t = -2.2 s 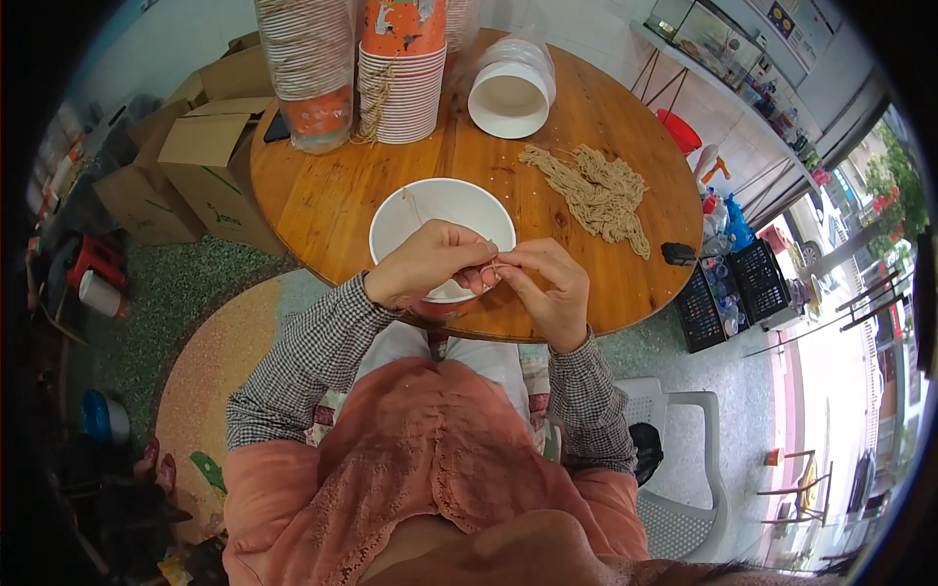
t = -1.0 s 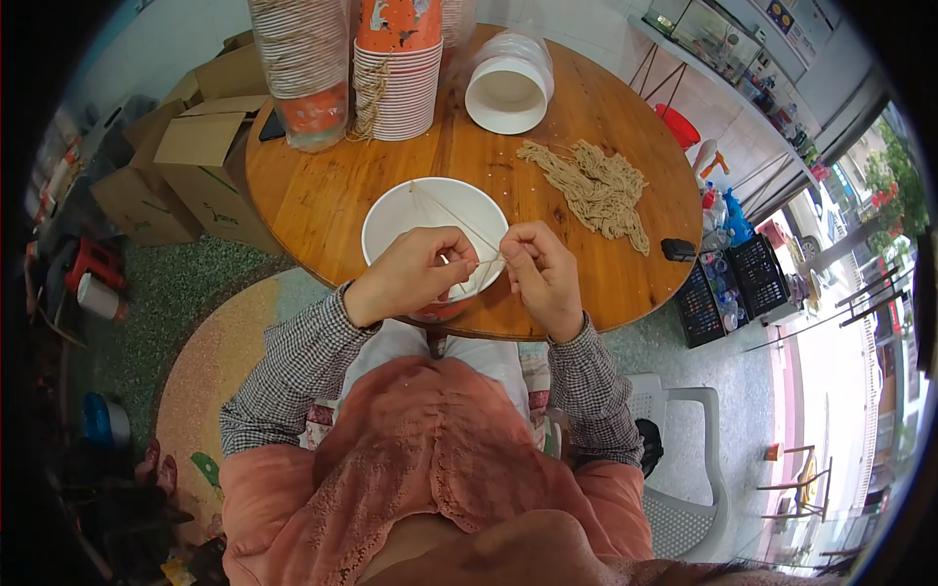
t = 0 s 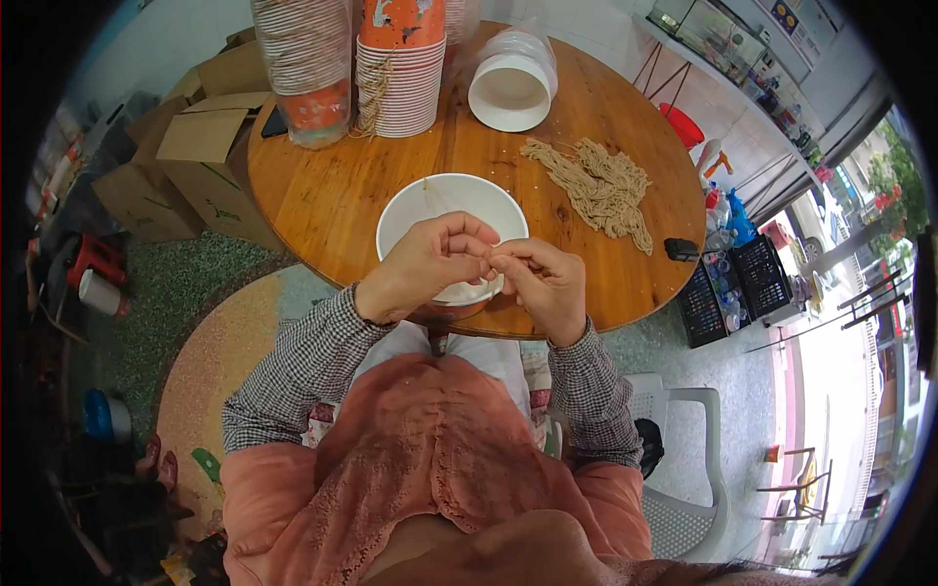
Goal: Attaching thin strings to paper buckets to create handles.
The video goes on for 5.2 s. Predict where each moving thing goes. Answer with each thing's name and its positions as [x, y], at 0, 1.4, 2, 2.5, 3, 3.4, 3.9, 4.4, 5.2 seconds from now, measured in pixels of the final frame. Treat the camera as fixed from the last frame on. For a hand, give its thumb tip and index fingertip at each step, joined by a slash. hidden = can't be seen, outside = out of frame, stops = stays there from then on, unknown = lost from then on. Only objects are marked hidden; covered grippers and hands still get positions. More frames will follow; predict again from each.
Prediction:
thin tan string: [437, 204] [466, 217] [450, 201] [436, 222] [422, 215] [419, 217] [424, 213] [443, 214] [444, 213]
left hand: [491, 263]/[498, 245] [499, 267]/[497, 261] [500, 264]/[502, 256] [497, 249]/[505, 258] [500, 244]/[509, 254] [503, 239]/[505, 251] [511, 246]/[512, 260] [520, 251]/[515, 260] [525, 257]/[523, 272]
right hand: [500, 259]/[495, 256] [512, 274]/[517, 269] [512, 268]/[515, 264] [513, 264]/[507, 264] [514, 257]/[509, 260] [519, 261]/[520, 246] [526, 258]/[520, 252] [535, 254]/[527, 258] [534, 262]/[525, 250]

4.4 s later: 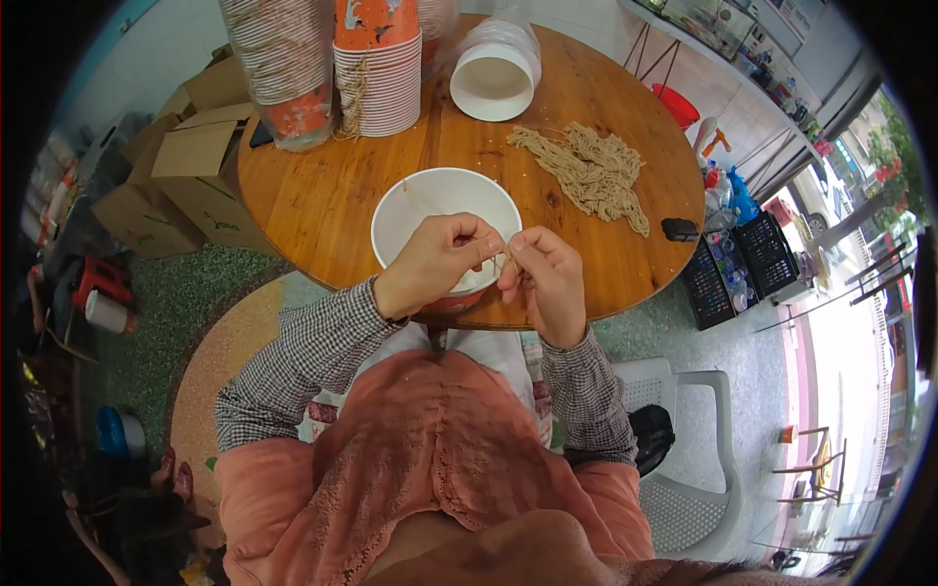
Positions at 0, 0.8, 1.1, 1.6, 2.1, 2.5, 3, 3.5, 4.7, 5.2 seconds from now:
thin tan string: [421, 208] [422, 208] [427, 209] [417, 216] [418, 210] [436, 210] [442, 211] [429, 215] stops
left hand: [500, 240]/[498, 250] [506, 246]/[507, 262] [505, 246]/[505, 262] [496, 240]/[504, 255] [503, 249]/[506, 256] [505, 257]/[502, 257] stops
right hand: [517, 242]/[510, 247] [517, 250]/[508, 239] [523, 249]/[516, 243] [508, 260]/[508, 244] [515, 256]/[512, 246] [522, 253]/[521, 249] [525, 265]/[518, 266] [532, 258]/[523, 257] [540, 265]/[533, 253] [551, 260]/[551, 251]

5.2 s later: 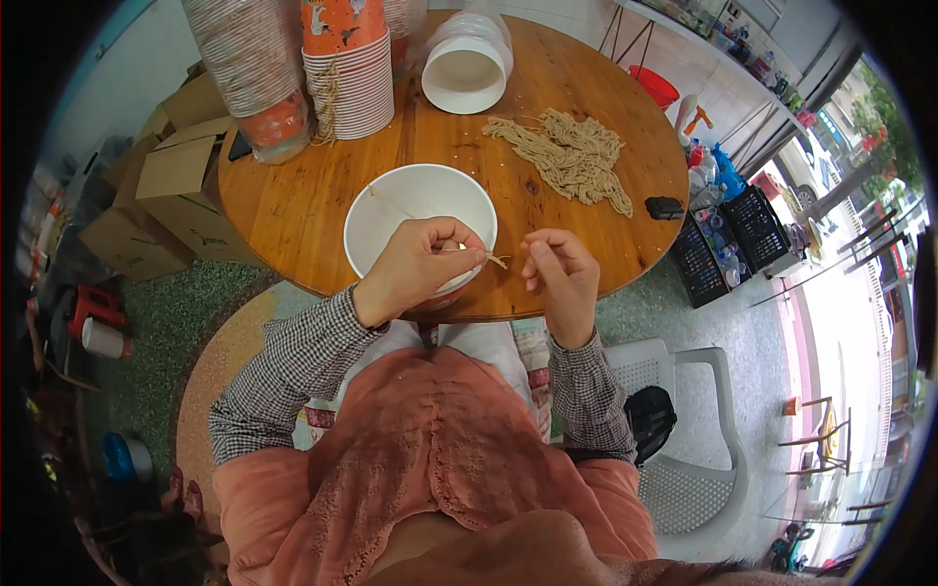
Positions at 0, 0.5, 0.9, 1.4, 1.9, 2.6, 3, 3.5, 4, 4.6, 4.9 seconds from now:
orange printed paper bucket: [421, 233] [423, 234] [428, 234] [436, 242] [489, 261] [448, 173] [432, 15] outside [340, 10] stops
thin tan string: [406, 212] [403, 214] [432, 228] [457, 234] [575, 249] [431, 127] [363, 25] [330, 11] [307, 3] [312, 10] [312, 10]
left hand: [480, 253]/[477, 253] [478, 251]/[471, 257] [478, 275]/[472, 271] [490, 285]/[483, 283] [489, 333]/[483, 334] [386, 150]/[387, 143] [364, 40]/[373, 35] [349, 125]/[351, 120] [354, 131]/[359, 125] [369, 139]/[375, 138] [381, 145]/[387, 147]
right hand: [531, 247]/[530, 238] [503, 261]/[505, 250] [514, 254]/[511, 251] [494, 261]/[499, 249] [599, 184]/[610, 188] [483, 241]/[500, 209] [476, 56]/[494, 50] outside outside [494, 92]/[499, 95] [524, 130]/[529, 134]

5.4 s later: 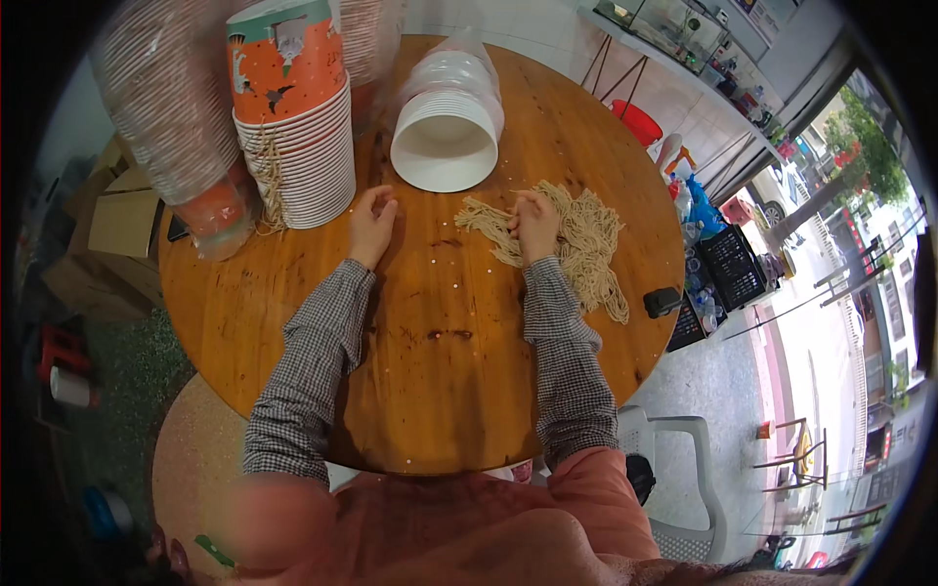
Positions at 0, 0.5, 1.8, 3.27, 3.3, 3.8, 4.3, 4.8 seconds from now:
orange printed paper bucket: [444, 151] [445, 152] [378, 244] stops
thin tan string: hidden hidden [498, 256] [465, 290] [458, 290] [439, 309] [448, 298] [450, 291]
left hand: [398, 201]/[395, 192] [406, 160]/[390, 161] [315, 244]/[309, 211] [435, 308]/[443, 301] [433, 309]/[441, 300] [417, 298]/[428, 306] [431, 293]/[430, 298] [441, 297]/[439, 293]
right hand: [522, 196]/[517, 195] [487, 181]/[495, 177] [500, 253]/[494, 249] [500, 265]/[491, 244] [485, 277]/[476, 260] [456, 309]/[451, 299] [452, 303]/[455, 293] [464, 294]/[469, 287]

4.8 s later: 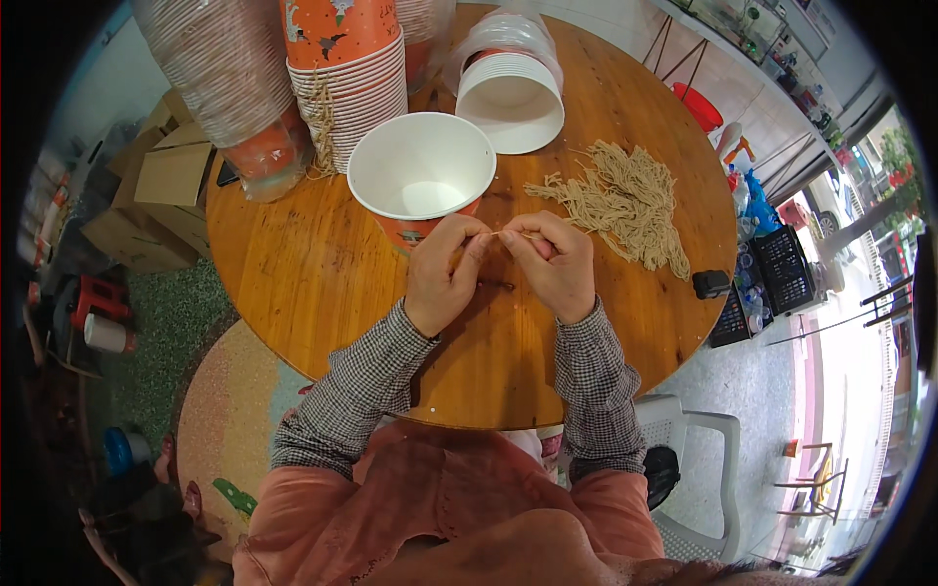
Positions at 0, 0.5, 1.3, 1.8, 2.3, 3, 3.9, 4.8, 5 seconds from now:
orange printed paper bucket: [421, 176] [421, 176] [429, 161] [416, 204] [409, 217] [400, 237] [390, 261] [333, 252] [340, 253]
thin tan string: [497, 233] [508, 232] [532, 202] [540, 232] [542, 252] [541, 257] [550, 230] [509, 266] [413, 330]
left hand: [487, 238]/[485, 234] [493, 236]/[493, 228] [489, 198]/[487, 171] [421, 249]/[424, 236] [421, 265]/[420, 258] [445, 261]/[454, 255] [437, 270]/[441, 259] [392, 265]/[397, 240] [408, 266]/[408, 247]
right hand: [511, 238]/[516, 231] [514, 237]/[518, 227] [540, 209]/[536, 210] [470, 252]/[478, 245] [462, 267]/[469, 262] [462, 273]/[469, 264] [474, 231]/[480, 212] [406, 257]/[409, 248] [409, 255]/[413, 248]

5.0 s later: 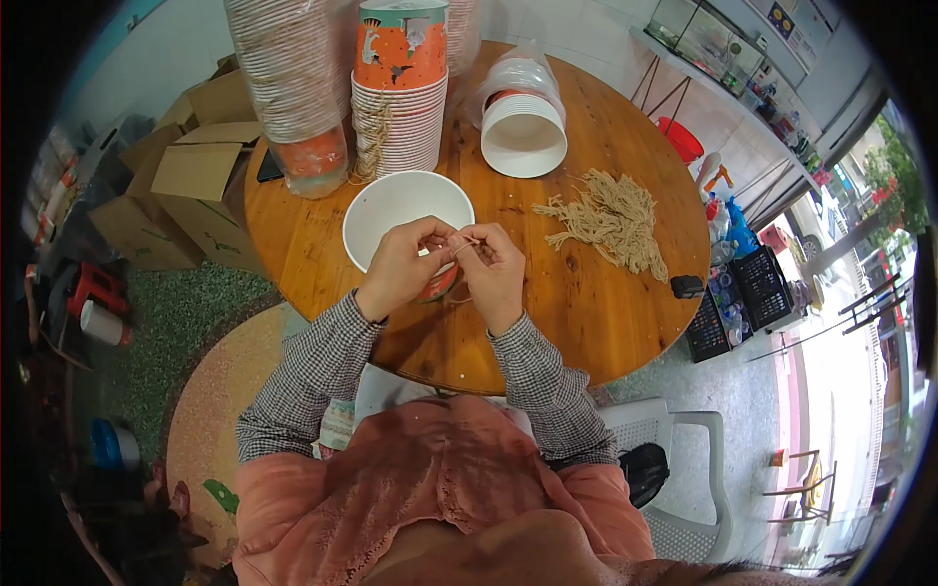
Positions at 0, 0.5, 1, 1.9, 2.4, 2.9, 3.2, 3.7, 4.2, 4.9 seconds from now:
orange printed paper bucket: [409, 231] [423, 231] [447, 241] [452, 243] [452, 243] [452, 243] [453, 243] [452, 243] [452, 243] [458, 250]
thin tan string: [457, 297] [459, 287] [520, 273] [521, 285] [512, 298] [512, 301] [521, 298] [504, 270] stops
left hand: [457, 247]/[456, 234] [467, 229]/[467, 235] [502, 269]/[506, 273] [501, 268]/[502, 271] [505, 265]/[502, 267] [509, 273]/[503, 268] [507, 266]/[501, 266] [498, 262]/[497, 264] [497, 266]/[499, 258] [501, 271]/[504, 268]
right hand: [459, 239]/[462, 234] [491, 253]/[493, 238] [526, 244]/[521, 236] [539, 271]/[544, 267] [513, 269]/[521, 272] [515, 256]/[515, 267] [529, 255]/[525, 261] [511, 267]/[516, 263] [510, 276]/[514, 270] [513, 264]/[508, 269]

